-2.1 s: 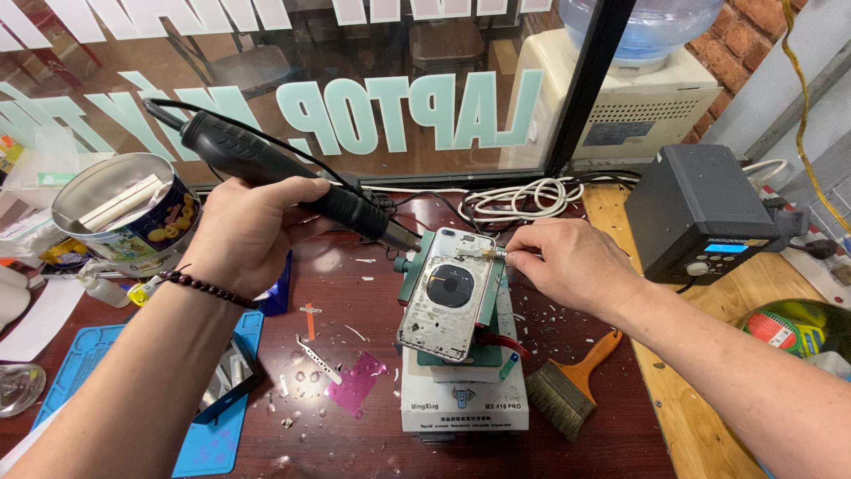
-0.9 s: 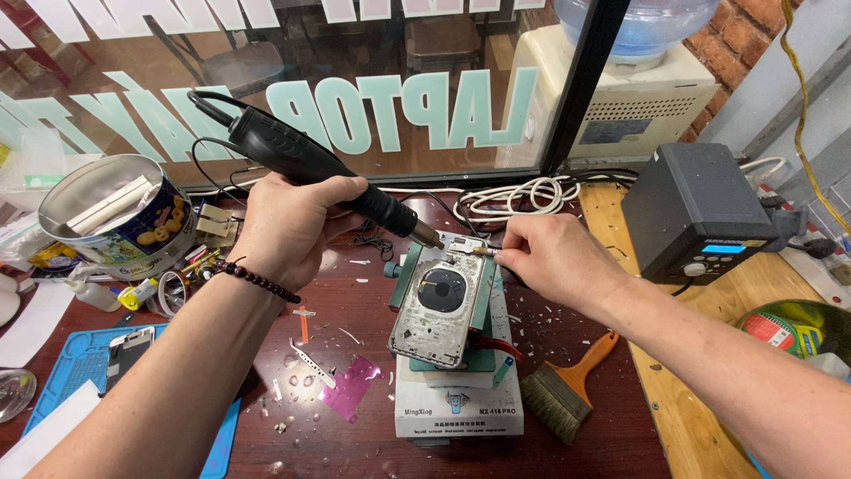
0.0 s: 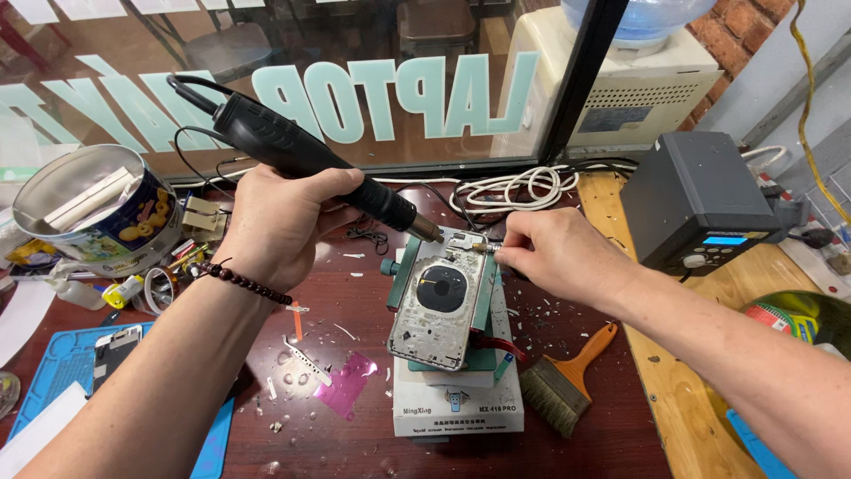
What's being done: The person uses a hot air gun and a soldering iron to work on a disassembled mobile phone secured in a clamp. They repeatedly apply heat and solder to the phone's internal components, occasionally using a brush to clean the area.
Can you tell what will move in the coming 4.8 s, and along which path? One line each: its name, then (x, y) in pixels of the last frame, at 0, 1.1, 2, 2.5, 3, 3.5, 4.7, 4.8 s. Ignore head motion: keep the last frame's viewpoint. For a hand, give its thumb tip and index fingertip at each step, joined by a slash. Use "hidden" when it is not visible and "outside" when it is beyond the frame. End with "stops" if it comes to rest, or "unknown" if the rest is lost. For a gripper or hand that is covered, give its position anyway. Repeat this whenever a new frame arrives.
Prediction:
black hot air gun: (323, 165) (328, 161) (331, 167) (317, 171) (320, 175) (318, 176) (195, 174) (182, 202)
left hand: (353, 175)/(335, 164) (362, 173)/(341, 162) (365, 181)/(341, 167) (346, 180)/(328, 169) (347, 187)/(326, 172) (349, 187)/(329, 176) (225, 176)/(219, 170) (208, 203)/(199, 196)
right hand: (505, 258)/(518, 252) (513, 252)/(520, 251) (517, 249)/(521, 259) (522, 256)/(519, 259) (514, 253)/(511, 250) (510, 251)/(513, 247) (507, 252)/(515, 257) (512, 257)/(517, 260)

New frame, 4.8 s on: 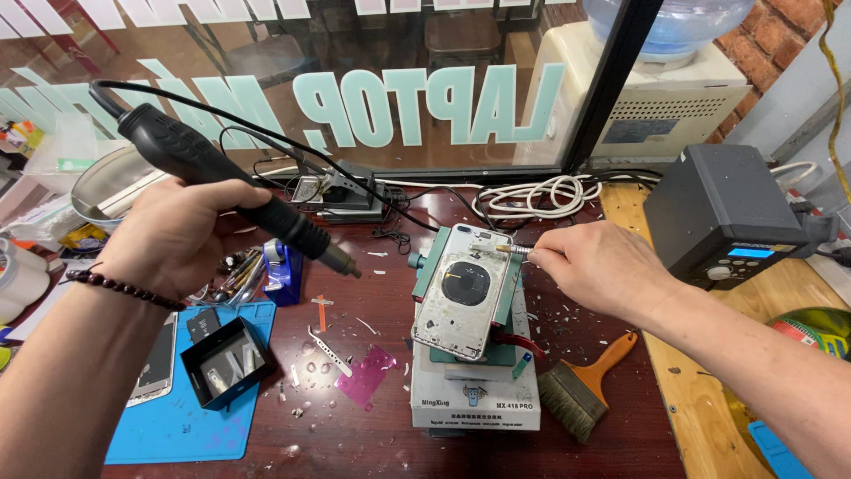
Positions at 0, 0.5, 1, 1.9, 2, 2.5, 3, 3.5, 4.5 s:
black hot air gun: (235, 188) (269, 182) (355, 170) (314, 179) (264, 199) (226, 232) (305, 149) (341, 155) (364, 159)
thin metal scraping tool: (524, 250) (528, 255) (526, 249) (523, 254) (526, 253) (509, 278) (522, 267) stops
left hand: (258, 190)/(250, 183) (288, 183)/(279, 177) (374, 174)/(360, 167) (333, 183)/(322, 176) (283, 200)/(275, 192) (244, 247)/(238, 241) (329, 158)/(316, 149) (367, 169)/(356, 157) (389, 170)/(378, 159)
right hand: (535, 256)/(540, 260) (540, 260)/(541, 261) (536, 257)/(541, 259) (530, 261)/(543, 270) (535, 259)/(543, 264) (524, 277)/(532, 283) (529, 272)/(545, 272) (530, 270)/(543, 267) (526, 266)/(538, 267)

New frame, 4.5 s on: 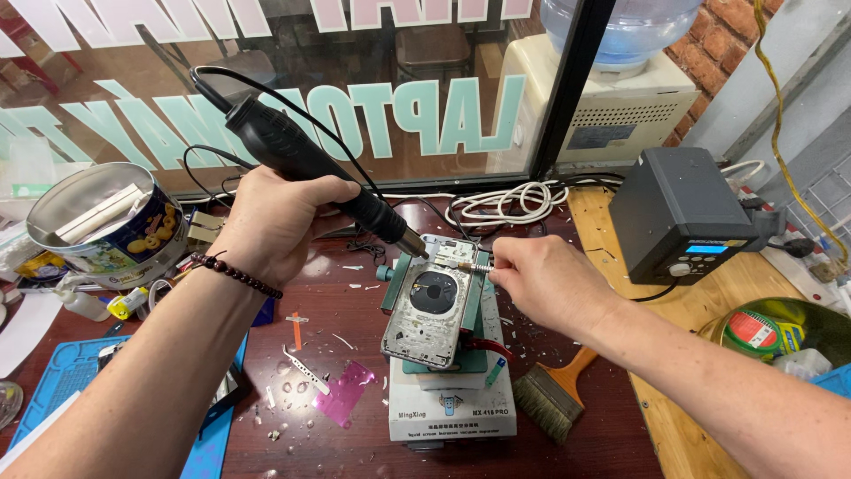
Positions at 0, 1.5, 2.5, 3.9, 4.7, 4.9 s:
black hot air gun: (324, 176) (300, 176) (322, 175) (268, 186) (313, 178) (312, 177)
thin metal scraping tool: (485, 269) (480, 267) (475, 278) (481, 277) (479, 269) (470, 282)
left hand: (350, 185)/(339, 175) (322, 188)/(315, 180) (348, 184)/(338, 174) (292, 193)/(281, 184) (342, 189)/(330, 177) (339, 187)/(328, 177)
right hand: (492, 274)/(504, 274) (488, 272)/(507, 277) (475, 283)/(492, 283) (492, 283)/(504, 284) (488, 272)/(498, 274) (475, 284)/(481, 283)

